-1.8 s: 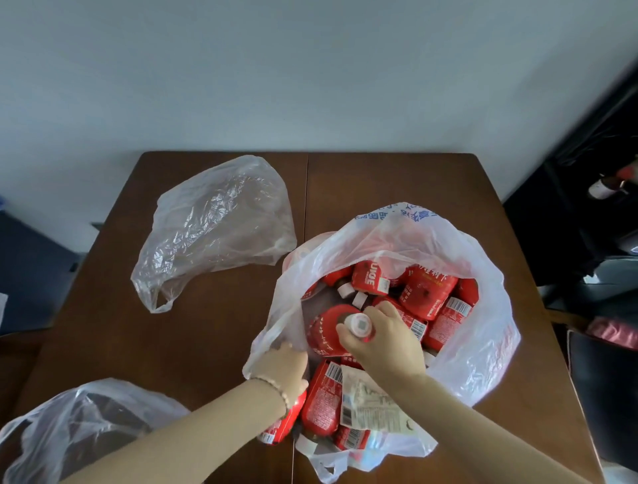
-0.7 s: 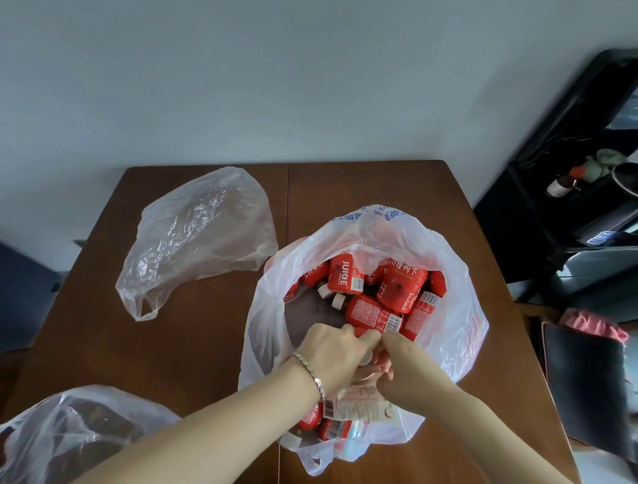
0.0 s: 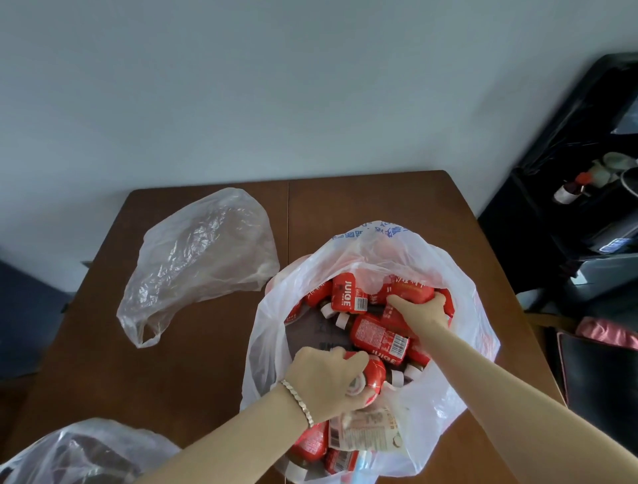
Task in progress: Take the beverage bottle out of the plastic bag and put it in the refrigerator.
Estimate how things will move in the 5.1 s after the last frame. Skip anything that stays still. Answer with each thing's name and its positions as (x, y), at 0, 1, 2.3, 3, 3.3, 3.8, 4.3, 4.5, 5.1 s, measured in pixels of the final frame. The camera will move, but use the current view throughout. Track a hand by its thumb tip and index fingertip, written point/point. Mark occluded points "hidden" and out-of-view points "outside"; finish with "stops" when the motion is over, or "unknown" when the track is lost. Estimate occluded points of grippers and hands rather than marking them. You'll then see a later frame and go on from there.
red juice bottle with white cap: (407, 304) (408, 379) hidden hidden hidden hidden hidden hidden hidden
left hand: (379, 391)/(363, 364) (387, 374)/(367, 341) unknown
right hand: (387, 296)/(428, 294) (396, 340)/(413, 339) unknown

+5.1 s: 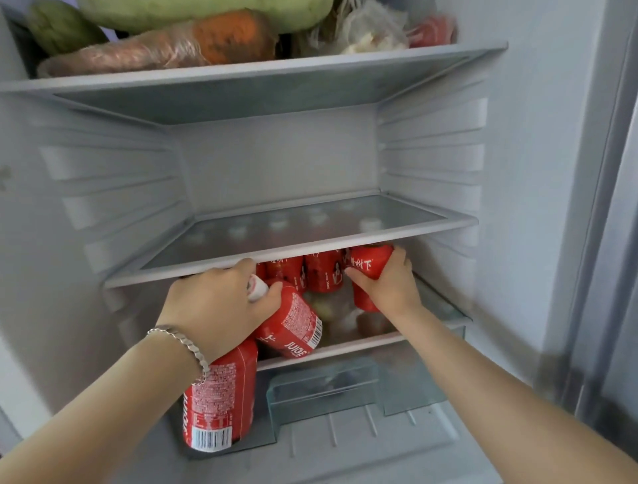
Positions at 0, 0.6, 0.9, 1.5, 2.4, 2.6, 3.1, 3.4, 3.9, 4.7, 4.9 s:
red juice bottle with white cap: (219, 394) (227, 390) (221, 394) (203, 351) (185, 302) (186, 298) (179, 299) (167, 328) hidden hidden hidden
red juice bottle with white cap: (288, 319) (288, 317) (275, 309) (263, 327) (236, 300) (237, 294) (229, 296) (222, 314) hidden hidden hidden
red juice bottle with white cap: (371, 273) (358, 263) (358, 263) (358, 263) (358, 263) (358, 263) (358, 263) (358, 263) hidden hidden hidden
left hand: (285, 274)/(252, 282) (284, 275)/(249, 282) (287, 277)/(256, 279) (211, 245)/(193, 284) (195, 363)/(191, 305) (208, 328)/(202, 298) (211, 347)/(216, 324) (102, 472)/(107, 467) unknown
right hand: (345, 271)/(387, 247) (348, 307)/(350, 290) (250, 350)/(258, 271) (236, 339)/(246, 288) (218, 308)/(258, 278) (220, 304)/(261, 279) (242, 334)/(240, 330) outside unknown

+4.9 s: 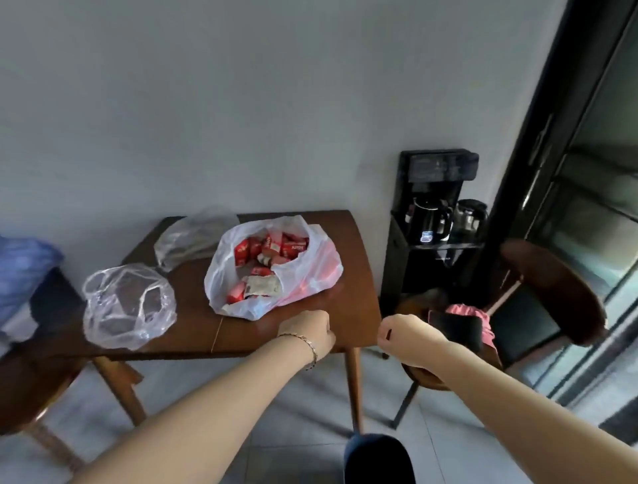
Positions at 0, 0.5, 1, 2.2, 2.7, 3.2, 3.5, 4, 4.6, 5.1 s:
red juice bottle with white cap: hidden (261, 271) (261, 271) (261, 271) (247, 260) (243, 244) (233, 248) (220, 255) (221, 245) (233, 225)
red juice bottle with white cap: hidden (281, 261) (281, 261) (298, 244) (280, 252) (267, 249) (256, 242) (246, 238) (247, 228) (266, 212)
red juice bottle with white cap: hidden (285, 245) (285, 245) (285, 245) (285, 245) (285, 245) (285, 245) (288, 254) (273, 236) (289, 232)
left hand: (329, 326)/(329, 331) (254, 265)/(254, 273) (253, 263)/(254, 270) (275, 274)/(284, 275) (247, 249)/(242, 250) (254, 233)/(253, 232) (253, 231)/(246, 235) (249, 235)/(235, 240) (249, 233)/(237, 223) (273, 215)/(264, 208)
right hand: (381, 335)/(383, 342) (286, 271)/(285, 274) (273, 257)/(273, 260) (290, 253)/(303, 238) (272, 262)/(285, 245) (261, 261)/(267, 238) (251, 260)/(253, 238) (267, 259)/(263, 252) (271, 235)/(275, 232) (285, 218)/(293, 217)

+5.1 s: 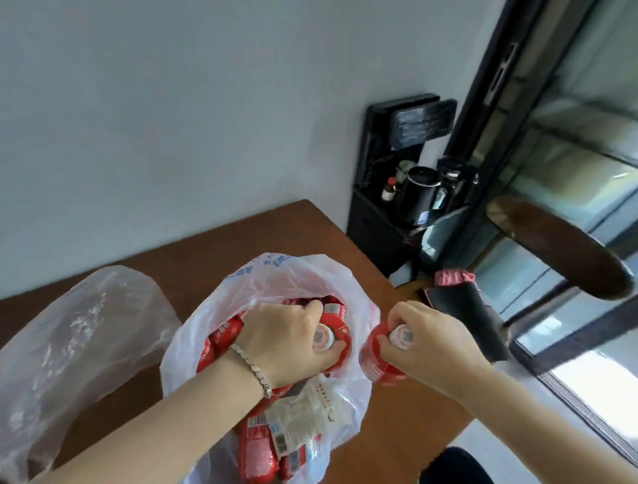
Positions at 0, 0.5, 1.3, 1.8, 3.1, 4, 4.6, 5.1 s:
red juice bottle with white cap: (261, 401) outside hidden hidden hidden hidden hidden hidden
red juice bottle with white cap: (331, 339) outside hidden hidden hidden hidden hidden hidden
red juice bottle with white cap: (384, 354) outside hidden hidden hidden hidden hidden hidden
left hand: (354, 343)/(315, 327) outside unknown
right hand: (368, 331)/(378, 319) outside unknown

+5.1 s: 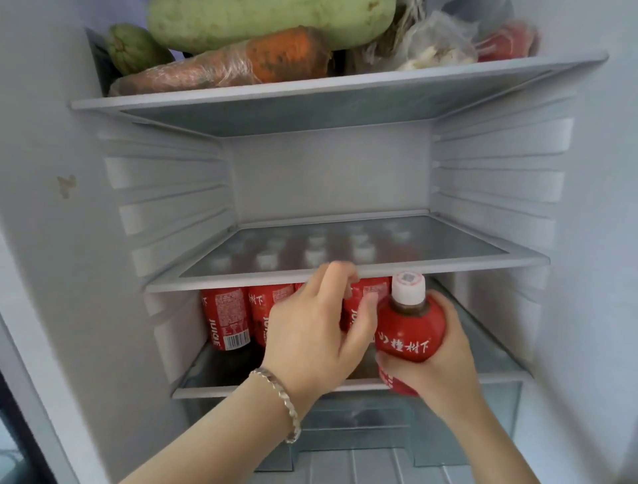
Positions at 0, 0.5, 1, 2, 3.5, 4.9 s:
red juice bottle with white cap: (409, 337) (436, 333) (412, 298) hidden hidden hidden
left hand: (374, 289)/(360, 282) (364, 335)/(373, 316) (354, 353)/(377, 316) unknown
right hand: (371, 365)/(405, 296) (402, 337)/(440, 291) (373, 329)/(445, 284) unknown

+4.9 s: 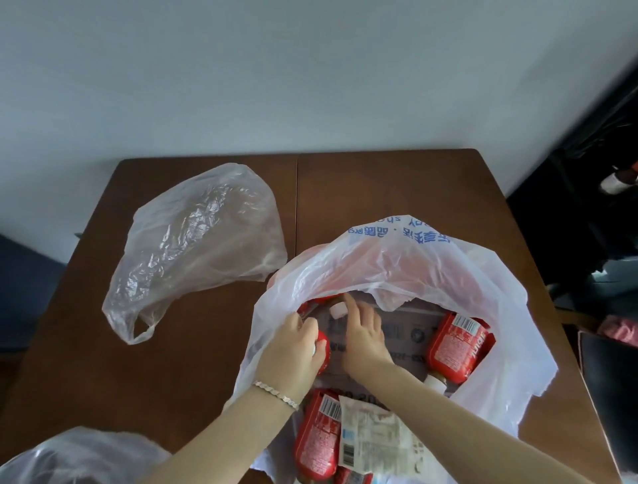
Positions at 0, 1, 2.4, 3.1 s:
red juice bottle with white cap: (320, 351) hidden hidden outside
red juice bottle with white cap: (324, 301) (378, 344) (387, 347) outside
red juice bottle with white cap: (456, 349) (456, 349) (449, 366) outside
left hand: (327, 324)/(318, 322) (389, 369)/(378, 328) (399, 343)/(379, 315) outside
right hand: (337, 348)/(342, 293) (380, 360)/(382, 337) (454, 361)/(458, 349) outside

